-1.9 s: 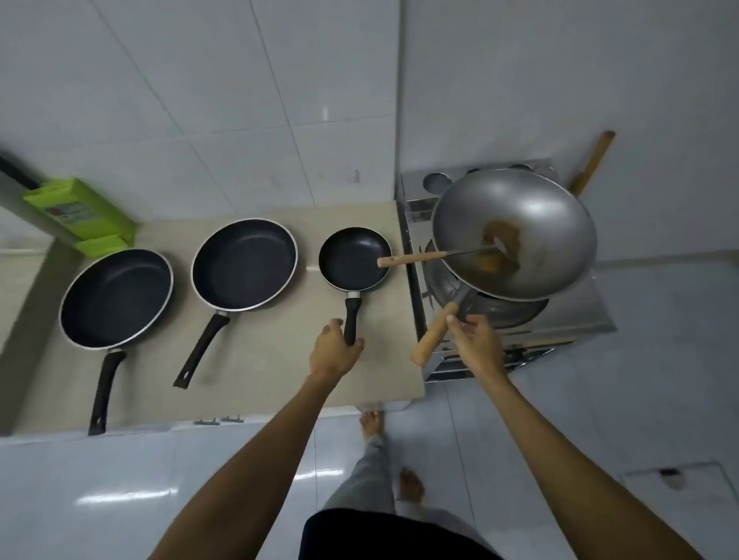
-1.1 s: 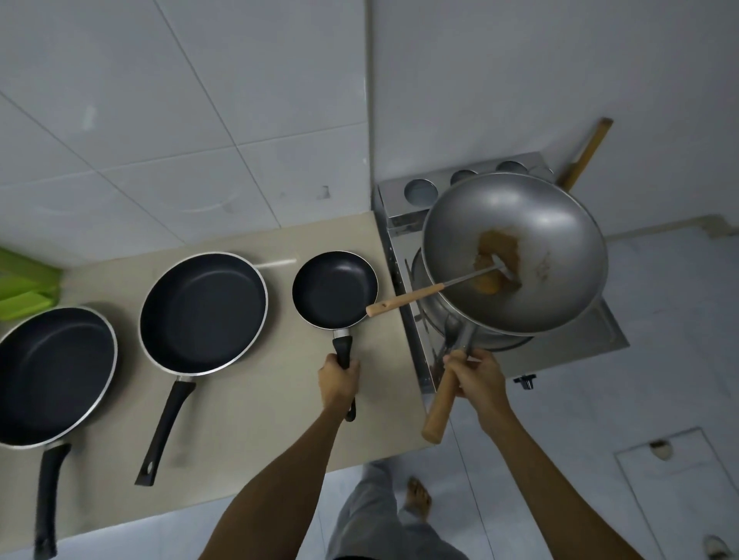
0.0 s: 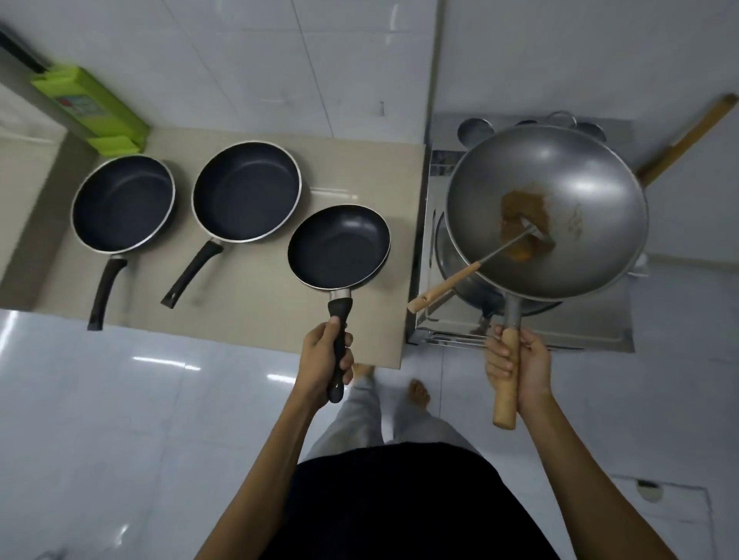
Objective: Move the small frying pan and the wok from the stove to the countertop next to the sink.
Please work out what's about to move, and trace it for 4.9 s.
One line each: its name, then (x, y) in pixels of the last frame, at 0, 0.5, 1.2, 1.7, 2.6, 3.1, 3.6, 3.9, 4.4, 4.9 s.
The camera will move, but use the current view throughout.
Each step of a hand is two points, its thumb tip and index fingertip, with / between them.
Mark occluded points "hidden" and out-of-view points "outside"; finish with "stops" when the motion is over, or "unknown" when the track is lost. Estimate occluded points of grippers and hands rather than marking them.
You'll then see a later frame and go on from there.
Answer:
small black frying pan: (339, 248) (265, 275) outside outside outside outside outside outside outside outside
steel wok with wooden handle and spatula: (546, 212) (515, 197) (147, 297) outside outside outside outside outside outside outside
left hand: (338, 320)/(346, 331) (274, 353)/(288, 364) outside outside outside outside outside outside outside outside
right hand: (511, 330)/(496, 334) (509, 334)/(493, 349) (198, 423)/(190, 439) (31, 356)/(14, 378) outside outside outside outside outside outside

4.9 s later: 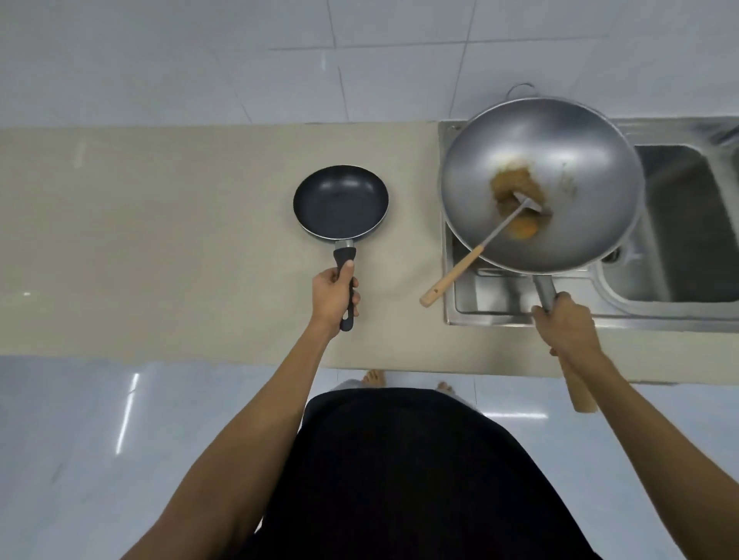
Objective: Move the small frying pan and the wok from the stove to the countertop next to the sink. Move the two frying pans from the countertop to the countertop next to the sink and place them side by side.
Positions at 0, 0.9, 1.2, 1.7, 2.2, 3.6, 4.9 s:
small black frying pan: (341, 203) (340, 188) (339, 187) (334, 192) stops
steel wok with wooden handle and spatula: (542, 186) (542, 187) (542, 187) (526, 186) stops
left hand: (351, 263)/(351, 280) (346, 267)/(341, 260) (352, 255)/(325, 236) (502, 238)/(484, 196) outside outside outside
right hand: (539, 306)/(555, 314) (515, 324)/(540, 308) (505, 318)/(543, 309) (605, 316)/(630, 321) outside outside outside

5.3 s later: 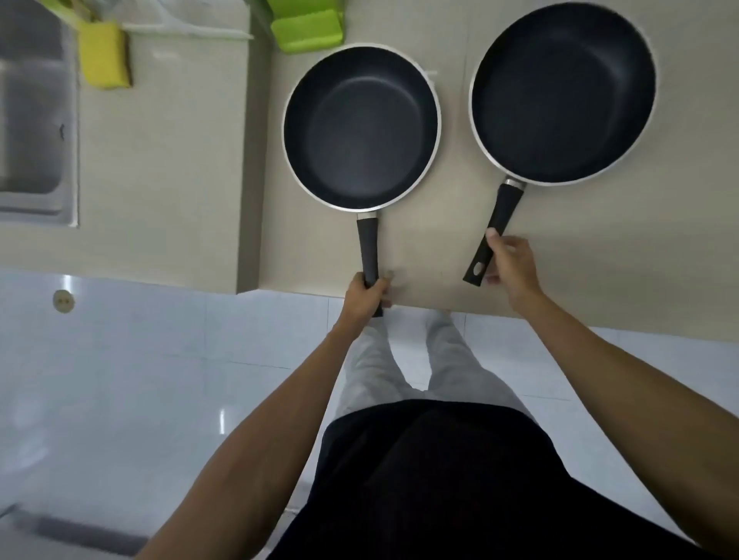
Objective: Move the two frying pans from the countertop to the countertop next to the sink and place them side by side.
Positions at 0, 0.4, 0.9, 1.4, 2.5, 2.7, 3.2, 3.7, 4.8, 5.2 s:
large black frying pan with silver rim: (361, 128) (364, 125) (371, 112) (297, 113) outside outside outside outside outside outside
large black frying pan with silver rim: (563, 94) (572, 95) (589, 95) (539, 72) outside outside outside outside outside outside
left hand: (388, 277)/(381, 285) (384, 249)/(398, 268) (395, 223)/(412, 239) (336, 257)/(356, 278) outside outside outside outside outside outside
right hand: (489, 231)/(490, 246) (501, 229)/(503, 225) (577, 194)/(557, 222) (544, 202)/(527, 235) (39, 306)/(69, 339) outside outside outside outside outside

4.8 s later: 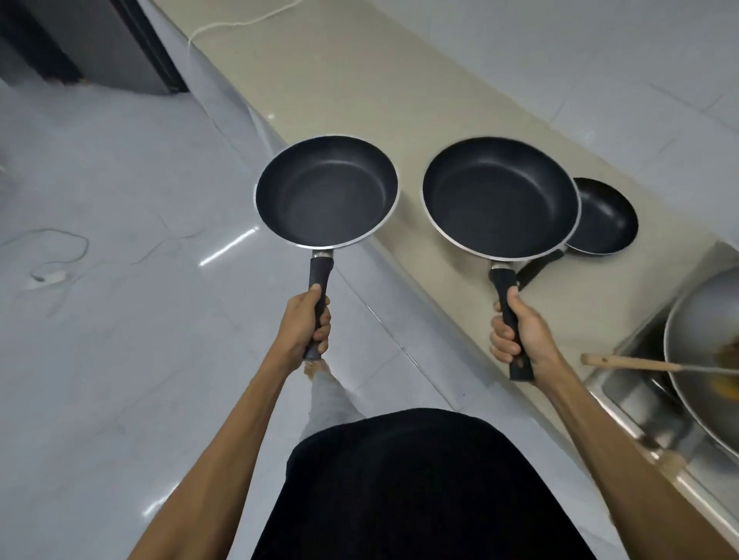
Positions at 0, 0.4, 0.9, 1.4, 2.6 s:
large black frying pan with silver rim: (327, 192) (320, 113) (355, 75) (373, 64) (401, 78)
large black frying pan with silver rim: (501, 199) (460, 158) (466, 127) (484, 116) (489, 134)
left hand: (318, 286)/(326, 309) (279, 186)/(277, 206) (308, 134)/(301, 151) (326, 117)/(316, 133) (346, 143)/(343, 145)
right hand: (510, 285)/(498, 310) (435, 236)/(418, 254) (438, 187)/(421, 203) (451, 172)/(435, 186) (417, 197)/(421, 205)

